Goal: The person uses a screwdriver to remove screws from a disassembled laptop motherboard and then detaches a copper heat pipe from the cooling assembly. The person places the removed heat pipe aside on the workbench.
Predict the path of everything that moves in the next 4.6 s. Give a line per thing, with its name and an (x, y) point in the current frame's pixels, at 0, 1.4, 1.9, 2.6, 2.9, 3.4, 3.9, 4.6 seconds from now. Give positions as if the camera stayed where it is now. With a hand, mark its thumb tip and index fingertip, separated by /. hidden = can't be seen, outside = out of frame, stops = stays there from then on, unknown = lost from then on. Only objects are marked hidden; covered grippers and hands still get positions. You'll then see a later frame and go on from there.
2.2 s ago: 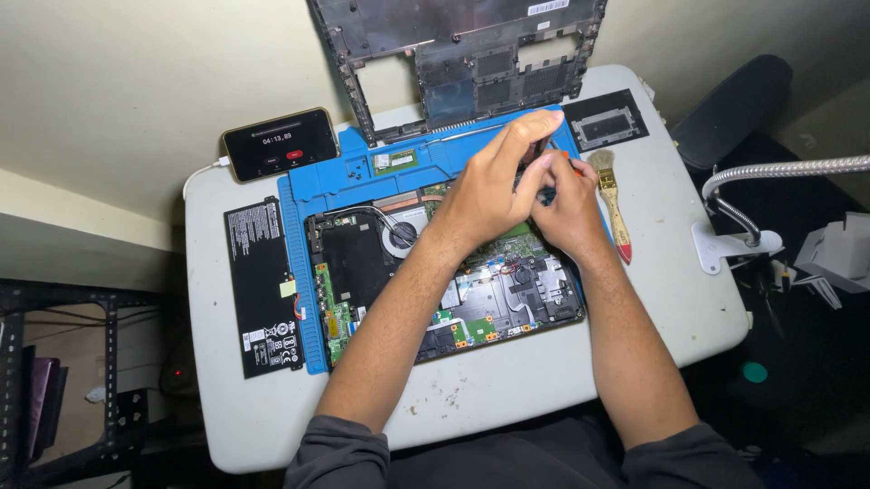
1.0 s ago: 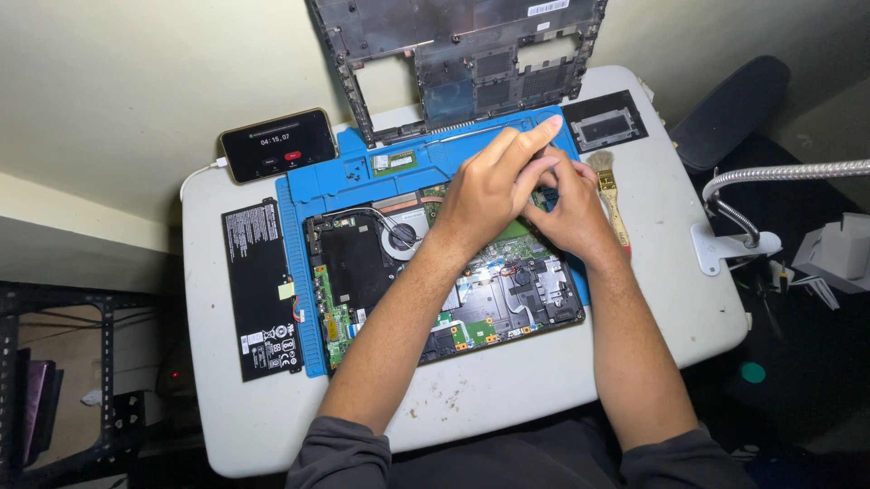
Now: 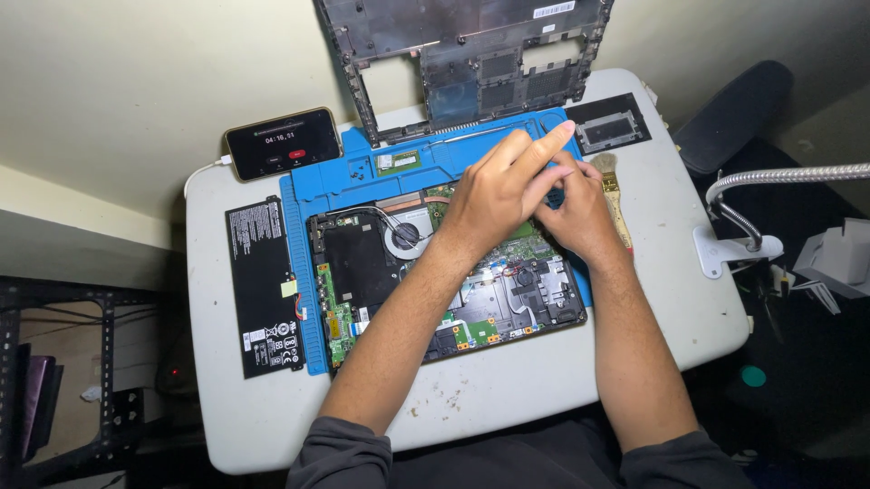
thin black precision screwdriver: (551, 164) (468, 167) (453, 156) (467, 161) (484, 162) (482, 159) (489, 163) (492, 165)
left hand: (561, 170)/(569, 127) (490, 170)/(476, 134) (472, 164)/(458, 121) (481, 173)/(474, 135) (489, 171)/(493, 137) (500, 160)/(490, 121) (502, 171)/(498, 131) (518, 179)/(508, 130)
right hand: (527, 199)/(540, 161) (522, 204)/(525, 191) (521, 205)/(529, 192) (523, 207)/(527, 191) (520, 204)/(524, 190) (485, 217)/(494, 194) (482, 211)/(492, 190) (485, 209)/(494, 164)

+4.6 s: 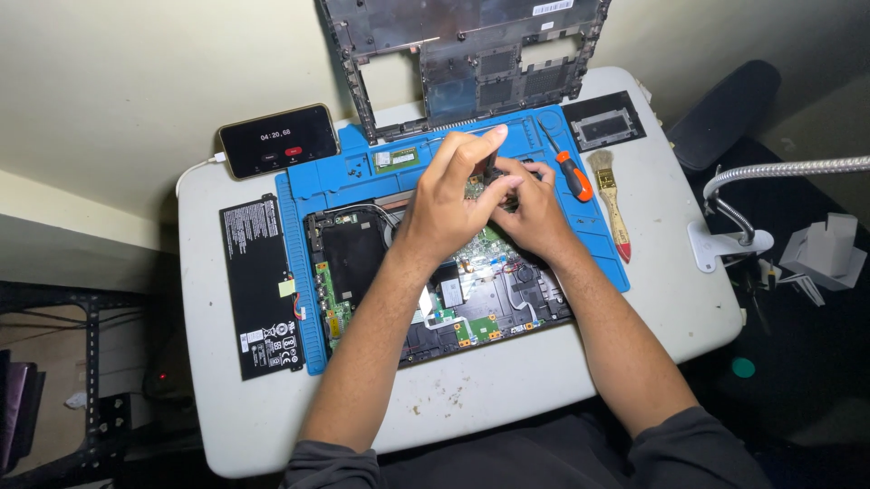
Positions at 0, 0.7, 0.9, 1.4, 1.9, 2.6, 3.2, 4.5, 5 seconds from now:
thin black precision screwdriver: (489, 164) (494, 163) (491, 162) (491, 161) (493, 156) (524, 121) (529, 129) stops
left hand: (514, 178)/(505, 129) (502, 172)/(507, 134) (501, 169)/(503, 133) (502, 170)/(507, 130) (500, 162)/(511, 121) (522, 135)/(536, 89) (541, 136)/(548, 92) (545, 136)/(547, 94) (534, 141)/(557, 95)
right hand: (479, 208)/(488, 164) (483, 208)/(486, 161) (477, 211)/(486, 159) (481, 210)/(484, 166) (487, 201)/(486, 166) (511, 175)/(530, 149) (511, 178)/(528, 147) (509, 183)/(528, 125) (520, 179)/(531, 123)

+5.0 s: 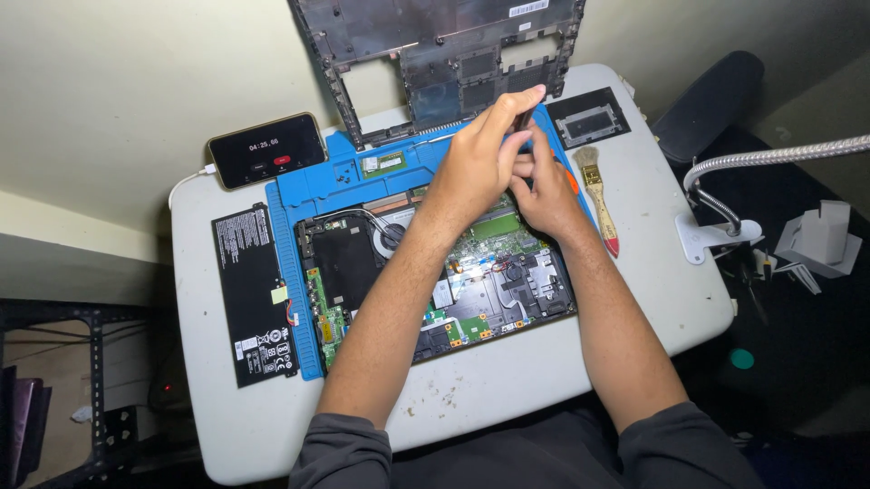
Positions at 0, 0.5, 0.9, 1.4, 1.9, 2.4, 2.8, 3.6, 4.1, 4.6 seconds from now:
thin black precision screwdriver: (522, 124) (517, 120) (482, 112) (249, 130) (299, 200) (383, 222) (385, 229) (364, 197) stops
left hand: (521, 137)/(541, 90) (516, 137)/(533, 85) (502, 126)/(479, 83) (243, 201)/(238, 208) (339, 230)/(335, 222) (366, 235)/(391, 208) (351, 245)/(369, 234) (348, 218)/(352, 220) stops
right hand: (511, 175)/(519, 120) (510, 172)/(520, 126) (531, 167)/(519, 126) (489, 183)/(485, 167) (487, 186)/(483, 167) (486, 188)/(482, 170) (477, 196)/(472, 173) (404, 255)/(383, 177) (398, 252)/(387, 182) (394, 189)/(390, 170)

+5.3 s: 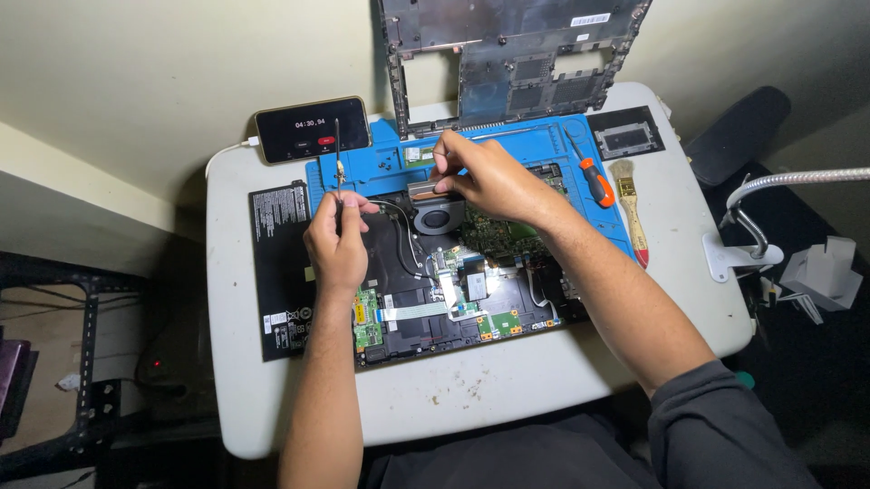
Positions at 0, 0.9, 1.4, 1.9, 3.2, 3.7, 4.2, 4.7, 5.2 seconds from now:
thin black precision screwdriver: (340, 181) (394, 186) (393, 189) (383, 190) (470, 302) (314, 254) (231, 292) (224, 279) (229, 278)
cooling fan with copper heat pipe: (436, 212) (433, 220) (436, 224) (423, 222) (461, 212) (433, 228) (323, 284) (277, 280) (272, 280)
left hand: (349, 199)/(365, 207) (429, 219)/(415, 234) (427, 222)/(413, 235) (417, 219)/(406, 232) (451, 239)/(459, 229) (371, 224)/(357, 204) (280, 288)/(268, 282) (266, 301)/(236, 293) (273, 299)/(235, 290)
right hand: (435, 190)/(443, 170) (460, 199)/(464, 192) (472, 225)/(468, 222) (457, 222)/(458, 223) (480, 218)/(468, 194) (446, 239)/(441, 208) (341, 287)/(343, 261) (292, 282)/(305, 253) (286, 297)/(304, 246)

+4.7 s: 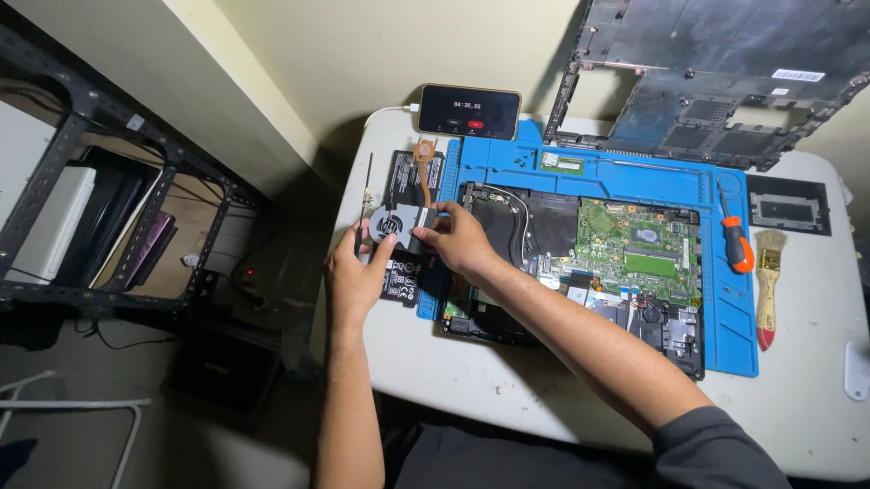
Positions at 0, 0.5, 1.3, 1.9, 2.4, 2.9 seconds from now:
thin black precision screwdriver: (364, 206) (365, 208) (368, 214) (378, 208) (549, 251) (504, 214)
left hand: (391, 236)/(367, 222) (393, 238)/(363, 221) (389, 239)/(364, 226) (386, 248)/(393, 221) (542, 246)/(538, 188) (469, 174)/(474, 175)
right hand: (412, 230)/(428, 211) (403, 241)/(429, 204) (435, 275)/(447, 225) (486, 379)/(482, 342) (680, 256)/(692, 246) (585, 291)/(587, 270)

